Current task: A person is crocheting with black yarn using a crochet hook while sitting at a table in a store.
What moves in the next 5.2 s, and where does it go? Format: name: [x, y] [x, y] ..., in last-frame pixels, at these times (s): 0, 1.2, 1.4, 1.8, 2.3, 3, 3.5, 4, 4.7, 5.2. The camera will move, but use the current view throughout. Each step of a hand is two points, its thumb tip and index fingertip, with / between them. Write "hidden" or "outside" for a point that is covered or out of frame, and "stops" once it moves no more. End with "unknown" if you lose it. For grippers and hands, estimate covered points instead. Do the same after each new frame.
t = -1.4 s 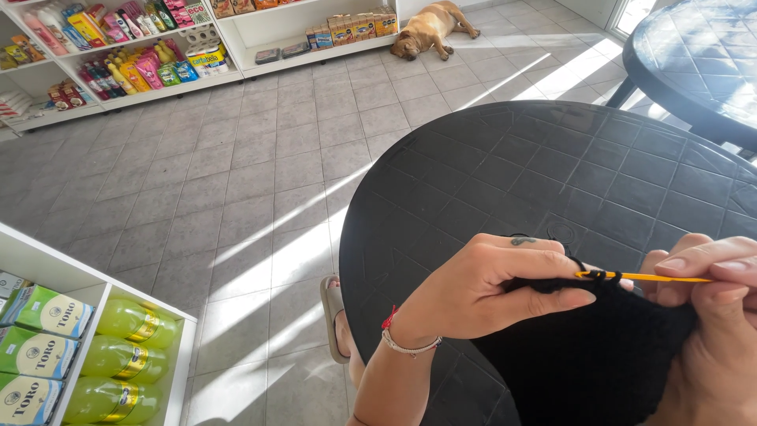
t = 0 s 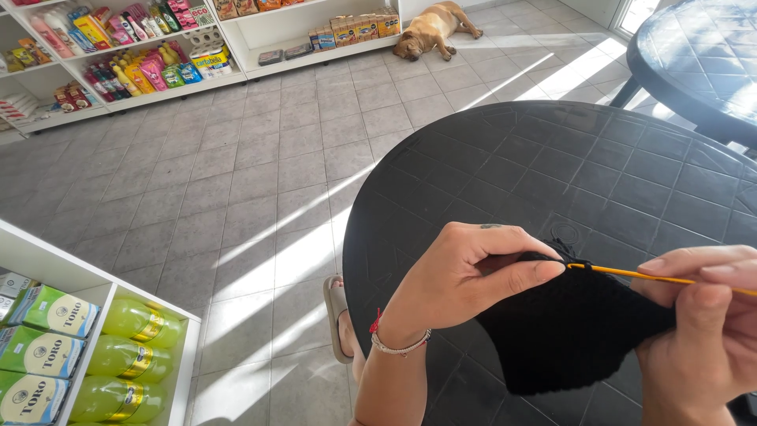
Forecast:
orange crochet hook: [662, 279] [657, 262] [653, 278] [630, 304] [666, 273] [631, 252] [663, 262] [596, 307] [669, 271] [619, 303]
black crocheted piece: [570, 325] [583, 335] [579, 320] [559, 314] [577, 347] [553, 330] [575, 328] [549, 312] [575, 323] [570, 291]
left hand: [553, 270]/[562, 267] [562, 271]/[571, 257] [566, 256]/[572, 234] [578, 275]/[594, 252] [582, 310]/[610, 296] [568, 285]/[574, 282] [557, 282]/[567, 276] [553, 261]/[542, 269] [573, 275]/[587, 273] [574, 260]/[585, 237]
right hand: [717, 285]/[708, 277] [679, 258]/[684, 258] [685, 288]/[695, 282] [618, 292]/[628, 294] [712, 273]/[705, 261] [641, 248]/[637, 251] [705, 256]/[694, 253] [582, 291]/[593, 296] [724, 273]/[679, 275] [621, 287]/[635, 304]

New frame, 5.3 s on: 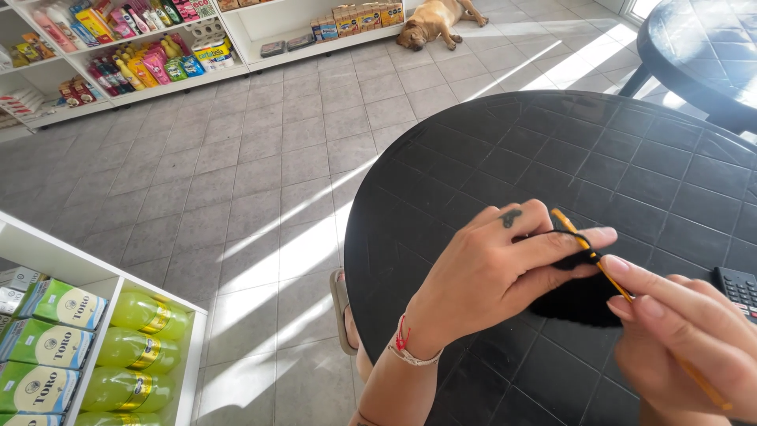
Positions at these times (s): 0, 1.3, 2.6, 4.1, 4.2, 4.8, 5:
orange crochet hook: [633, 302] [663, 243] [679, 272] [669, 248] [667, 248] [666, 316] [603, 305]
black crocheted piece: [576, 296] [561, 327] [570, 335] [540, 366] [544, 366] [563, 333] [556, 322]
left hand: [581, 262]/[604, 235] [554, 268]/[550, 261] [573, 284]/[596, 267] [569, 303]/[574, 306] [570, 301]/[575, 302] [576, 272]/[596, 244] [575, 260]/[577, 246]
right hand: [627, 286]/[642, 305] [694, 232]/[682, 233] [750, 267]/[717, 260] [682, 238]/[680, 241] [682, 240]/[680, 243] [685, 326]/[698, 324] [601, 294]/[611, 304]

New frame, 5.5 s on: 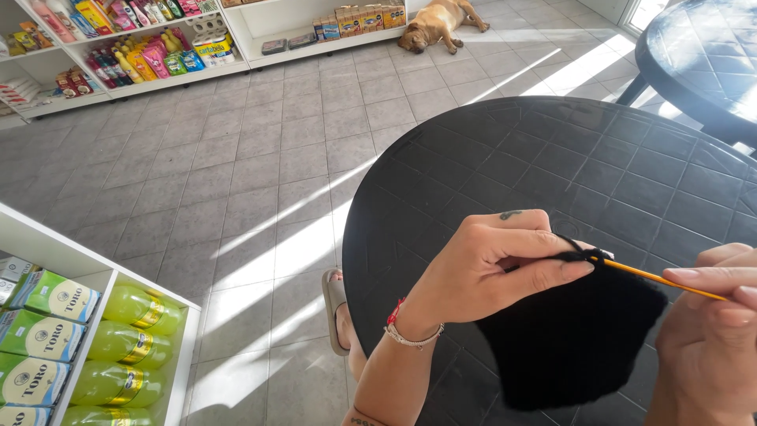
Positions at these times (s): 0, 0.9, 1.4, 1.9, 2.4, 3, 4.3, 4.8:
orange crochet hook: [680, 285] [660, 278] [681, 278] [668, 270] [677, 308] [658, 282] [665, 286] [694, 292]
black crocheted piece: [570, 334] [584, 340] [550, 367] [543, 329] [543, 327] [566, 331] [584, 324] [577, 374]
left hand: [578, 277]/[591, 264] [593, 287]/[621, 252] [581, 309]/[554, 322] [580, 286]/[559, 294] [582, 274]/[586, 266] [592, 277]/[609, 266] [602, 284]/[629, 253] [601, 330]/[588, 332]
right hand: [715, 295]/[699, 285] [681, 295]/[684, 283] [739, 275]/[727, 262] [703, 271]/[702, 261] [700, 320]/[708, 321] [675, 301]/[681, 287] [689, 302]/[693, 286] [748, 286]/[737, 278]

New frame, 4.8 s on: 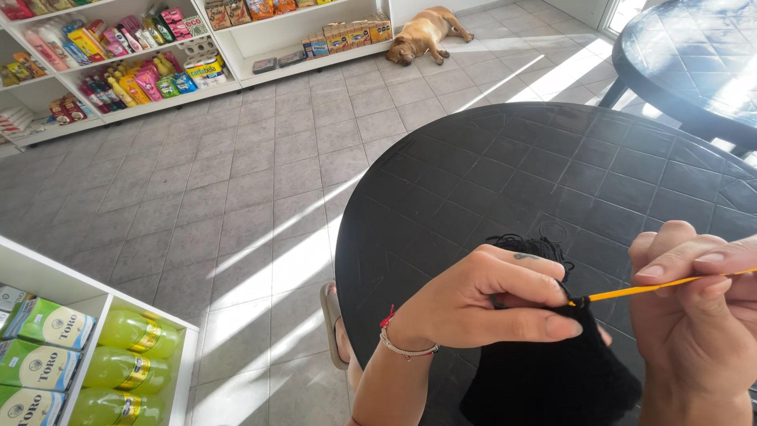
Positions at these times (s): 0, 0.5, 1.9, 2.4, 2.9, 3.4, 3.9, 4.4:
orange crochet hook: [662, 286] [660, 262] [664, 246] [602, 262] [611, 254] [563, 276] [508, 347] [504, 310]
black crocheted piece: [550, 373] [549, 353] [537, 335] [570, 312] [582, 313] [544, 341] [485, 403] outside
left hand: [569, 328]/[560, 331] [578, 287]/[564, 288] [567, 273]/[558, 277] [575, 261]/[594, 223] [530, 303]/[527, 280] [497, 377]/[494, 329] [486, 383]/[479, 390] [470, 381]/[466, 366]
right hand: [711, 279]/[700, 271] [686, 260]/[688, 257] [677, 251]/[696, 248] [586, 255]/[609, 264] [598, 255]/[609, 255] [551, 284]/[574, 287] [490, 353]/[505, 354] [506, 311]/[504, 313]

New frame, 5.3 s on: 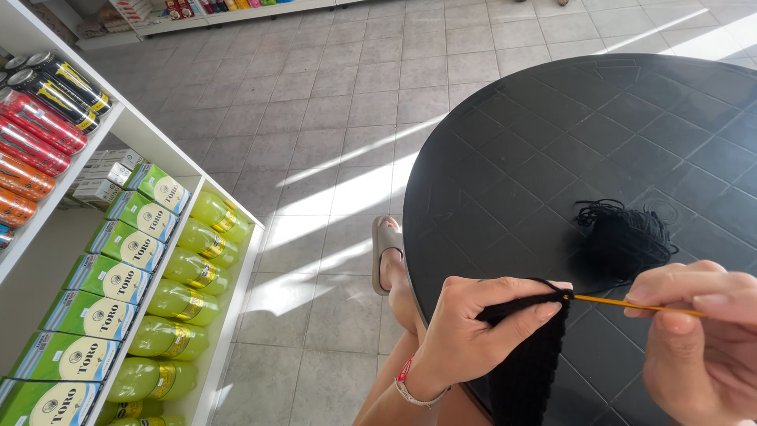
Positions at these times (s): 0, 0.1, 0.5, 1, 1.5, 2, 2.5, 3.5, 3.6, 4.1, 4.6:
orange crochet hook: [660, 309] [659, 332] [587, 322] [659, 271] [640, 305] [629, 307] [646, 277] [639, 268] [644, 281] [596, 344] outside
black crocheted piece: [526, 355] [526, 354] [527, 351] [523, 353] [525, 334] [533, 360] [511, 383] [510, 356] [511, 356] [510, 335] [654, 299]
left hand: [553, 309]/[564, 285] [552, 306]/[561, 283] [551, 300]/[547, 281] [549, 300]/[556, 284] [557, 296]/[561, 269] [559, 313]/[572, 292] [550, 362]/[578, 346] [543, 310]/[552, 295] [543, 307]/[548, 292] [541, 283]/[541, 266] [689, 246]/[717, 218]
right hand: [679, 316]/[699, 304] [657, 326]/[681, 329] [564, 313]/[585, 320] [666, 273]/[676, 263] [642, 314]/[657, 298] [628, 315]/[643, 299] [647, 283]/[647, 275] [630, 269]/[639, 262] [641, 280]/[653, 272] [573, 320]/[577, 318] [743, 275]/outside

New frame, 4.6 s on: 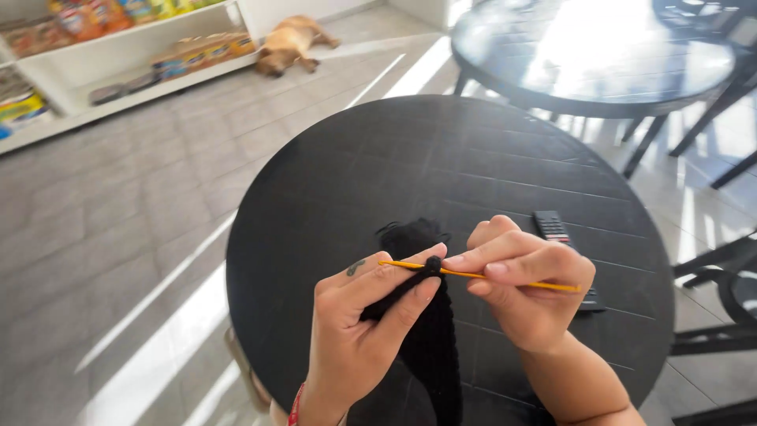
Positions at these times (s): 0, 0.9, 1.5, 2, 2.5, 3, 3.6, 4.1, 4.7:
orange crochet hook: [479, 276] [535, 195] [501, 232] [540, 209] [496, 203] [521, 224] [451, 252] [536, 223] [459, 252]
black crocheted piece: [431, 343] [418, 304] [412, 294] [389, 334] [379, 330] [379, 318] [398, 301] [399, 311] [407, 284]
left hand: [432, 282]/[438, 247] [454, 244]/[463, 231] [456, 228]/[462, 193] [438, 293]/[463, 270] [423, 287]/[445, 273] [426, 260]/[434, 246] [424, 230]/[430, 214] [426, 247]/[435, 232] [437, 223]/[440, 194]
right hand: [475, 285]/[492, 277] [537, 199]/[545, 194] [502, 236]/[512, 236] [539, 213]/[543, 202] [501, 199]/[501, 195] [532, 219]/[542, 214] [444, 243]/[455, 249] [556, 224]/[558, 214] [455, 239]/[457, 256]

